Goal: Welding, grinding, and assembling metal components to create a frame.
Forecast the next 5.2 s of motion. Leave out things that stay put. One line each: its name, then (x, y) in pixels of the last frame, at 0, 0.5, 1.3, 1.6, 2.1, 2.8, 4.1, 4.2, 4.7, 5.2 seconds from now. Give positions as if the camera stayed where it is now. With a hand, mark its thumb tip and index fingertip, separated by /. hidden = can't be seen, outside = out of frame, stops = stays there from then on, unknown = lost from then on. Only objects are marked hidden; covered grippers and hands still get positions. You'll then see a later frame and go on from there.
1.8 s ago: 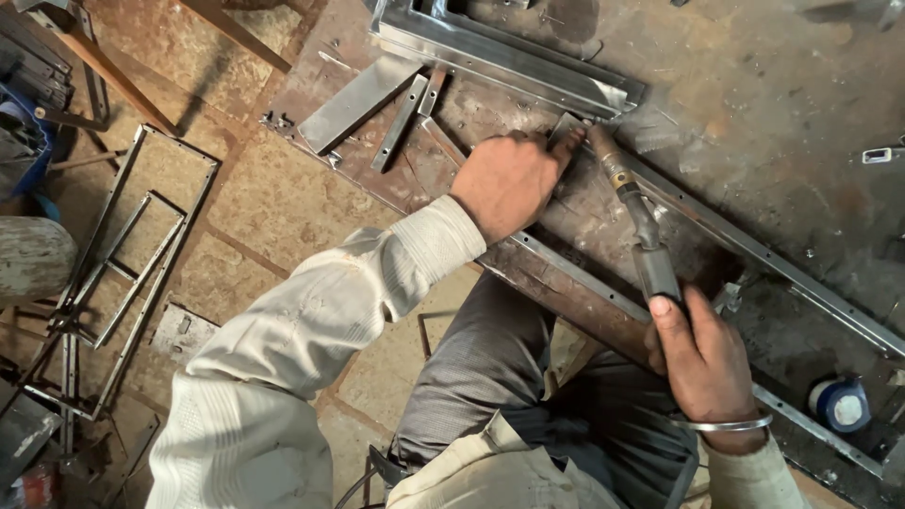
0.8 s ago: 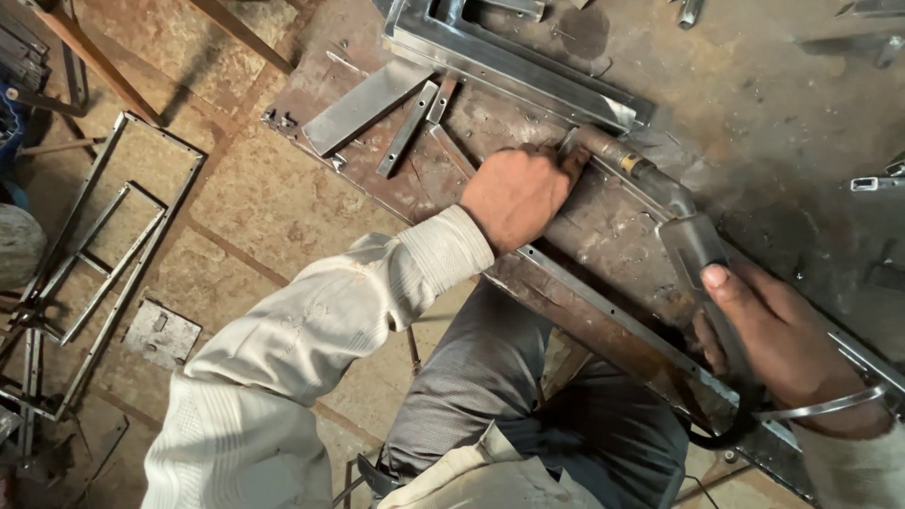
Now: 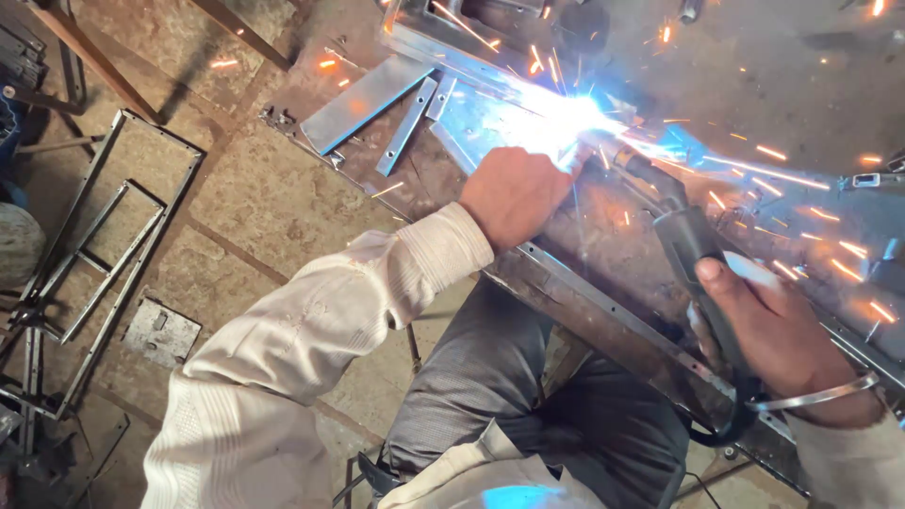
welding torch: (683, 230) (757, 253) (705, 249) (687, 203) (722, 248) (709, 249) (665, 244) (665, 245) (672, 303) (652, 306)
stack of L-shaped metal tube pieces: (488, 59) (488, 59) (488, 59) (494, 34) (501, 28) stops
left hand: (556, 182)/(584, 138) (546, 179)/(581, 132) (541, 185)/(583, 128) (541, 182)/(581, 129) (543, 183)/(581, 129) (556, 177)/(589, 124) (404, 314)/(390, 291) (399, 317)/(387, 294) (391, 317)/(378, 299) (389, 322)/(377, 304)
right hand: (712, 275)/(703, 300) (784, 316)/(759, 348) (728, 298)/(727, 322) (695, 240)/(684, 252) (740, 299)/(727, 314) (725, 291)/(721, 317) (679, 285)/(664, 302) (681, 283)/(674, 292) (700, 345)/(691, 358) (675, 348)/(673, 354)

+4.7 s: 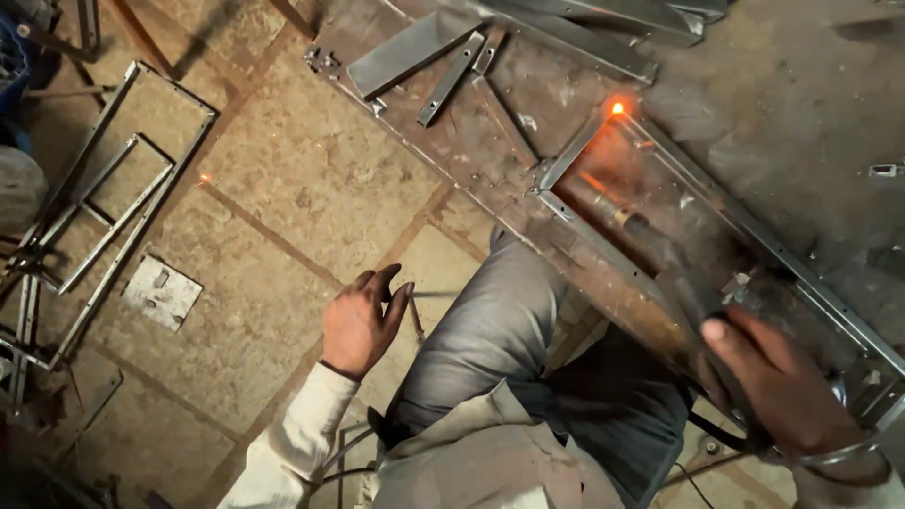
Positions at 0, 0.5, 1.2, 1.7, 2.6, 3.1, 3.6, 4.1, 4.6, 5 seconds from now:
welding torch: (684, 286) (667, 286) (650, 242) (639, 270) (660, 268) (807, 442) (839, 475) (845, 464) stops
left hand: (409, 286)/(396, 268) (407, 291)/(394, 273) (421, 300)/(410, 279) (415, 296)/(405, 276) (457, 317)/(447, 291) outside/(830, 471) outside/(826, 478) outside/(829, 469) outside/(832, 467) outside/(828, 466)
right hand: (710, 324)/(698, 339) (689, 323)/(683, 333) (662, 281)/(662, 301) (661, 305)/(674, 296) (677, 297)/(663, 303) (798, 484)/(757, 465) (805, 489)/(774, 497) (819, 488)/(793, 498) (819, 486)/(795, 488) (811, 484)/(782, 493)

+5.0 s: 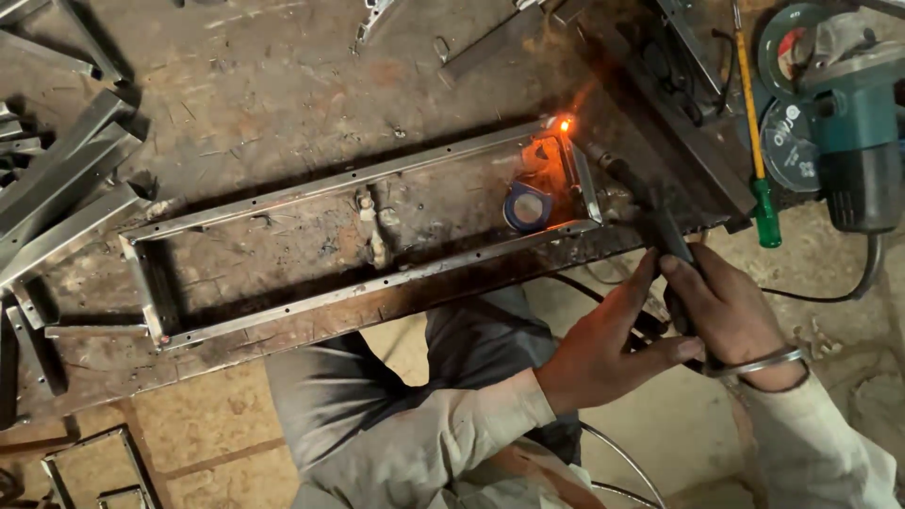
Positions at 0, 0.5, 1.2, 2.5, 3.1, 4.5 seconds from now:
welding torch: (659, 226) (648, 223) (647, 222) (650, 226) (685, 306) (677, 296)
left hand: (690, 353)/(645, 247) (687, 347)/(642, 245) (682, 347)/(638, 246) (683, 346)/(638, 247) (703, 451)/(671, 318) (699, 434)/(657, 314)
right hand: (670, 260)/(671, 281) (663, 258)/(663, 274) (661, 257)/(659, 270) (662, 259)/(665, 278) (698, 344)/(686, 355) (691, 339)/(678, 347)

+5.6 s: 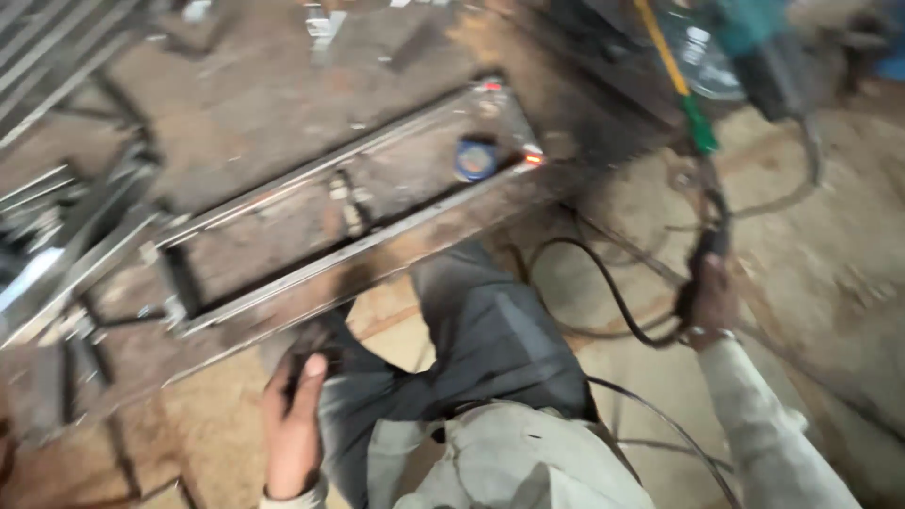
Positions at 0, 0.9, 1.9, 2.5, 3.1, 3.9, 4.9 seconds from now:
welding torch: (711, 240) hidden (648, 217) stops
short square metal tube with holes: hidden hidden hidden (298, 288) (323, 292) (301, 288) (313, 201)
left hand: (317, 359)/(322, 336) (88, 377)/(70, 363) outside (259, 279)/(282, 272) (319, 291)/(338, 287) (283, 298)/(287, 265) (311, 329)/(327, 301)
right hand: (713, 258)/(698, 272) (582, 194)/(591, 183) (464, 301)/(472, 270) (325, 298)/(324, 281) (326, 319)/(331, 297) (329, 327)/(325, 304) (315, 205)/(323, 206)

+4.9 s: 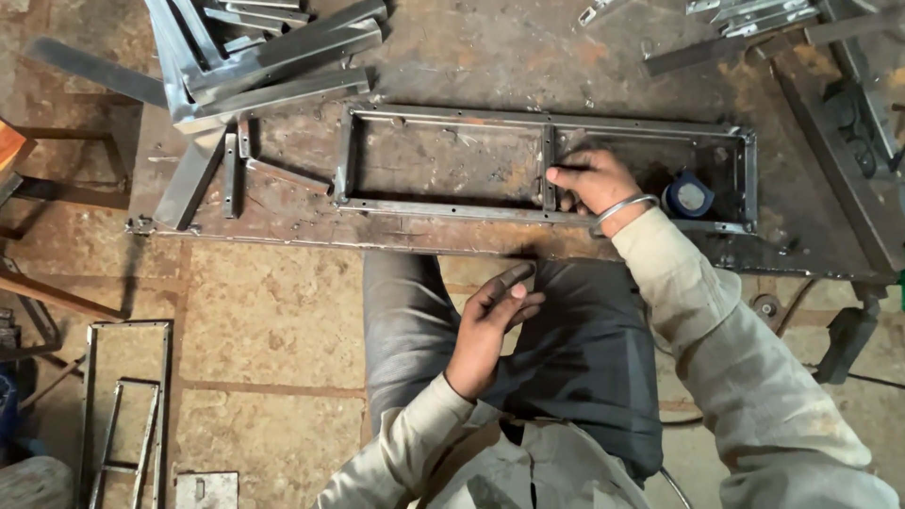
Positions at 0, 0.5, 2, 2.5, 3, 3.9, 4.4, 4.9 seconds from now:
teal angle grinder: hidden hidden outside outside outside (801, 212) (742, 171) (730, 163)
short square metal tube with holes: (549, 170) (544, 168) (466, 213) (414, 236) (570, 162) (609, 176) hidden hidden
left hand: (518, 289)/(526, 269) (529, 285)/(538, 271) (478, 211)/(476, 193) (435, 237)/(427, 228) (603, 174)/(587, 153) (617, 182)/(591, 186) (603, 199)/(594, 178) (600, 202)/(594, 173)
right hand: (551, 175)/(552, 179) (546, 174)/(546, 177) outside outside outside (750, 258)/(854, 162) (704, 253)/(787, 158) (693, 250)/(772, 144)

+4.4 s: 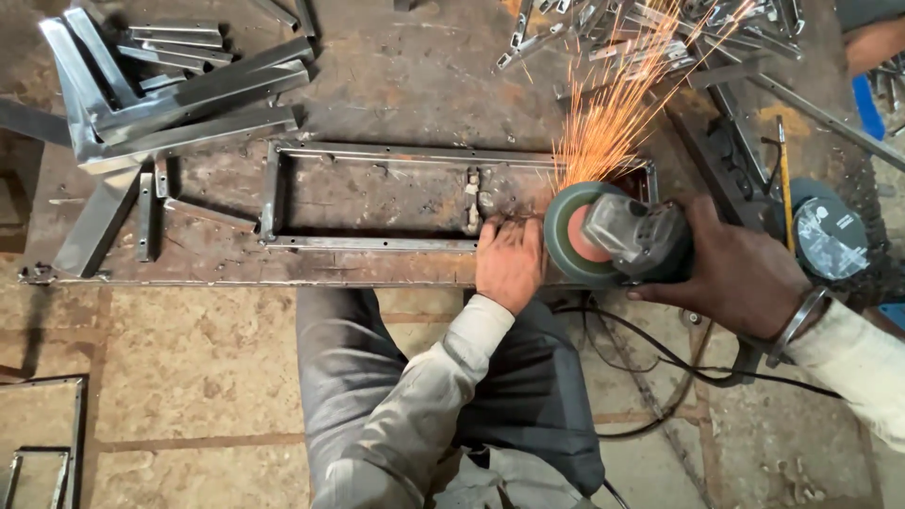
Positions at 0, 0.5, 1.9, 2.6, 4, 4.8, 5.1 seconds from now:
teal angle grinder: (658, 243) (648, 242) (598, 208) (604, 212) (596, 204) stops
left hand: (545, 243)/(535, 224) (542, 245)/(535, 219) (538, 248)/(525, 238) (535, 250)/(522, 246) stops
right hand: (633, 294)/(691, 212) (624, 292)/(679, 201) (587, 261)/(631, 174) stops

